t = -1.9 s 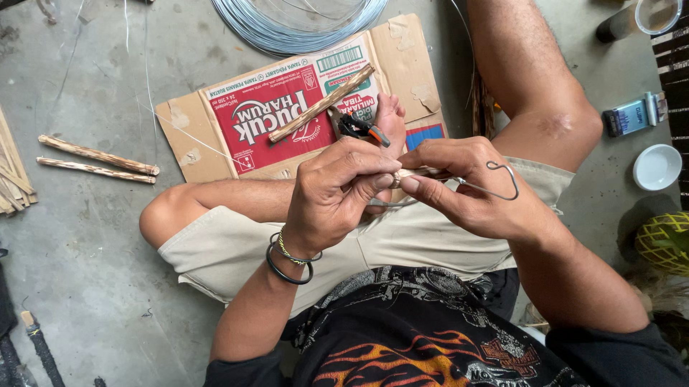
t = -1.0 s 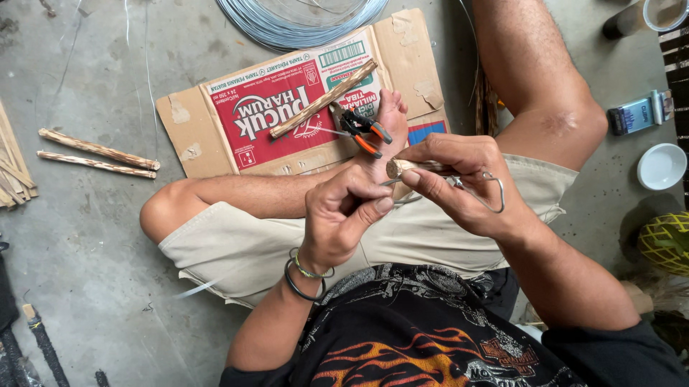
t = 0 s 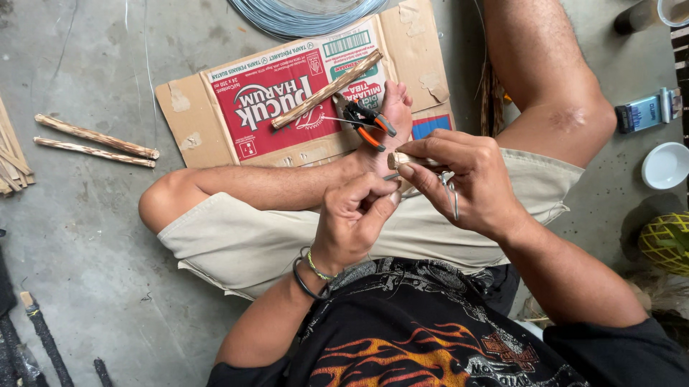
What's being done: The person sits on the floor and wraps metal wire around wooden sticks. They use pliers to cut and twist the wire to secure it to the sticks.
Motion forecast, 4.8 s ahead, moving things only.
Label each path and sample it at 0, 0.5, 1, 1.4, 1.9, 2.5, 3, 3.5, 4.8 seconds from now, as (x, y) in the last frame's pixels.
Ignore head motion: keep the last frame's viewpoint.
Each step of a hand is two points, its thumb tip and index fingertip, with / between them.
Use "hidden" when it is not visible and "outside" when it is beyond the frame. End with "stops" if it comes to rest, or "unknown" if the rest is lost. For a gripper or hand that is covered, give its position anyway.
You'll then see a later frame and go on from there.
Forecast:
short wooden stick with wire hook and thin wires: (409, 161) (412, 181) (412, 168) (403, 178) (408, 192) (410, 186) (414, 170) (412, 161) (399, 182)
left hand: (395, 198)/(395, 199) (383, 177)/(389, 173) (384, 179)/(387, 174) (387, 191)/(384, 185) (390, 169)/(385, 171) (388, 167)/(382, 171) (387, 191)/(396, 173) (398, 202)/(393, 180) (394, 191)/(380, 182)
right hand: (404, 168)/(403, 153) (406, 189)/(404, 171) (412, 174)/(403, 170) (398, 183)/(396, 169) (404, 198)/(403, 182) (409, 192)/(404, 174) (413, 174)/(411, 154) (419, 165)/(411, 152) (407, 200)/(409, 194)

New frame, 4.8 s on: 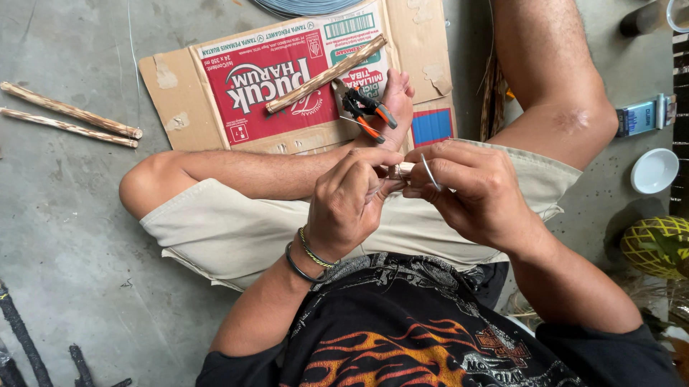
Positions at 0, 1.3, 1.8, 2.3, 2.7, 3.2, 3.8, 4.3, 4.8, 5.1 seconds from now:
short wooden stick with wire hook and thin wires: (404, 171) (414, 186) (412, 191) (411, 173) (406, 177) (396, 205) (399, 222) (413, 223) (409, 188) (396, 157)
left hand: (396, 181)/(384, 170) (405, 202)/(384, 202) (395, 204)/(388, 200) (426, 239)/(388, 227) (427, 232)/(403, 234) (400, 200)/(375, 189) (398, 186)/(359, 184) (397, 187)/(360, 198) (380, 165)/(378, 192) (377, 158)/(375, 169)
right hand: (411, 191)/(414, 185) (421, 214)/(426, 205) (422, 211)/(419, 193) (423, 184)/(423, 177) (413, 187)/(416, 184) (410, 210)/(413, 207) (411, 235)/(412, 228) (407, 236)/(429, 231) (410, 186)/(414, 189) (402, 159)/(417, 164)

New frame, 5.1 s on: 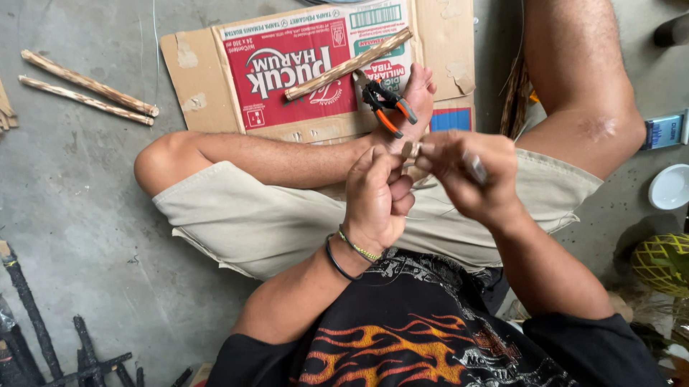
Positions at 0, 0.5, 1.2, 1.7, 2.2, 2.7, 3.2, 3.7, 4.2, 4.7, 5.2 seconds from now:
short wooden stick with wire hook and thin wires: (416, 152) (408, 141) (423, 141) (418, 149) (407, 158) (392, 141) (392, 145) (390, 132) (389, 134) (389, 114) (388, 118)
left hand: (395, 152)/(391, 163) (390, 155)/(376, 173) (418, 155)/(416, 127) (416, 150)/(412, 135) (409, 158)/(404, 154) (391, 141)/(387, 141) (381, 129)/(387, 124) (377, 119)/(379, 107) (371, 114)/(376, 105) (367, 229)/(356, 189) (418, 258)/(430, 223)
right hand: (422, 154)/(437, 160) (413, 152)/(424, 146) (414, 161)/(415, 54) (448, 71)/(435, 99) (462, 51)/(423, 61) (416, 137)/(404, 119) (413, 139)/(405, 127) (413, 128)/(405, 118) (410, 128)/(401, 119) (416, 112)/(406, 102) (414, 121)/(406, 107)

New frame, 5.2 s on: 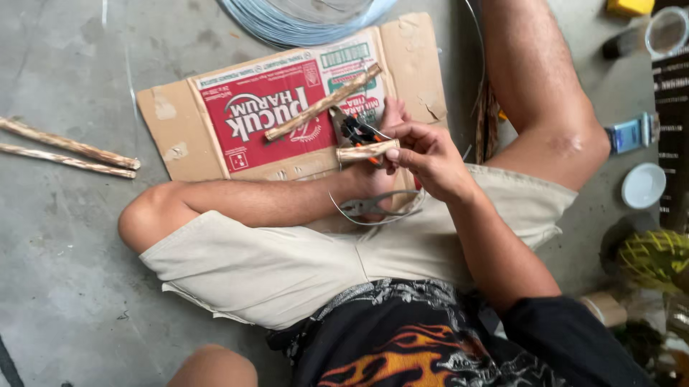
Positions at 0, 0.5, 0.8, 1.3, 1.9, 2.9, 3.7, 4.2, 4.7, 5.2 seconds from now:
short wooden stick with wire hook and thin wires: (367, 151) (353, 157) (348, 148) (349, 143) (361, 151) (218, 114) (202, 121) (196, 103) (197, 71) (187, 74)
left hand: (401, 298)/(408, 267) (328, 166)/(308, 131) (331, 162)/(321, 143) (329, 150)/(311, 134) (355, 154)/(359, 143) (208, 101)/(211, 86) (195, 110)/(198, 103) (183, 90)/(190, 82) (178, 83)/(188, 66) (159, 86)/(163, 53)
right hand: (391, 152)/(383, 139) (378, 157)/(374, 127) (375, 158)/(373, 121) (375, 145)/(367, 122) (367, 154)/(361, 127) (380, 180)/(380, 175) (373, 193)/(371, 192) (367, 199)/(363, 200) (360, 205)/(357, 203) (362, 210)/(361, 206)

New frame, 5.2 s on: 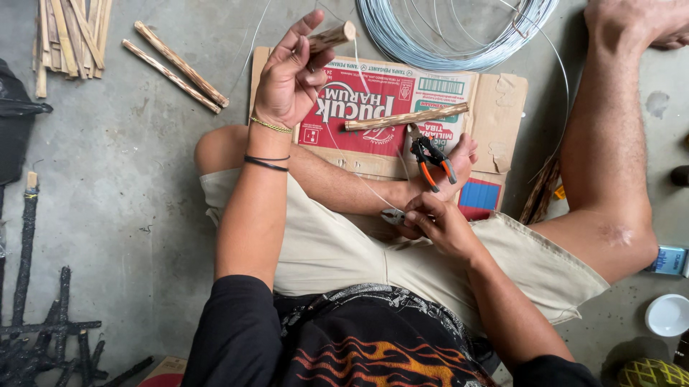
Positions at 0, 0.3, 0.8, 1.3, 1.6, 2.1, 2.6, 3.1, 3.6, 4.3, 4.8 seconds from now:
short wooden stick with wire hook and thin wires: (328, 39) (322, 39) (455, 133) (546, 106) (557, 93) (514, 88) (459, 110) (426, 106) (414, 104) (334, 37) (296, 37)
left hand: (304, 39)/(318, 15) (319, 28)/(341, 31) (472, 123)/(500, 131) (400, 170)/(410, 177) (376, 189)/(382, 188) (370, 202)/(372, 195) (445, 128)/(444, 104) (425, 105)/(423, 100) (411, 102)/(411, 98) (325, 38)/(326, 34) (288, 38)/(290, 36)
right hand: (410, 216)/(410, 212) (452, 198)/(424, 191) (463, 140)/(469, 125) (561, 104)/(575, 110) (574, 91)/(579, 101) (520, 91)/(525, 84) (468, 117)/(470, 95) (459, 126)/(460, 116) (444, 126)/(442, 111) (420, 142)/(412, 134) (425, 159)/(418, 155)

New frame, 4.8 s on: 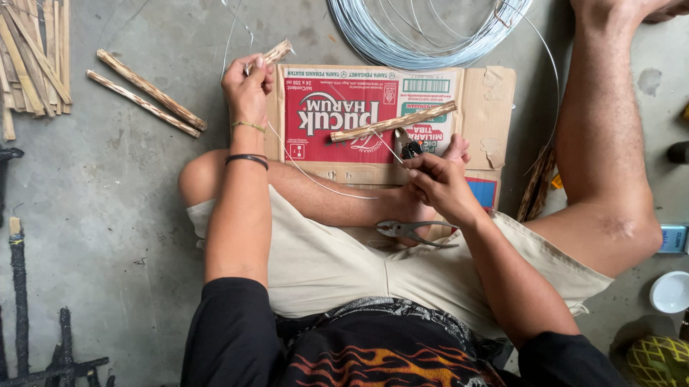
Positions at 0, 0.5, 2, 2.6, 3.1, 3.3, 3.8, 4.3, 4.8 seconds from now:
short wooden stick with wire hook and thin wires: (269, 57) (304, 5) (327, 21) (484, 23) (655, 24) (678, 19) hidden hidden hidden
left hand: (261, 59)/(263, 56) (299, 4)/(298, 5) (325, 153)/(301, 123) (372, 74)/(371, 28) (521, 92)/(540, 63) (530, 94)/(550, 63) (623, 63)/(656, 20) (548, 92)/(566, 68) (470, 126)/(475, 122)
right hand: (411, 171)/(403, 168) (414, 163)/(414, 156) (428, 157)/(429, 146) (517, 121)/(528, 105) (576, 202)/(590, 195) (588, 201)/(605, 195) (656, 197)/(680, 195) (601, 197)/(615, 193) (556, 196)/(555, 200)

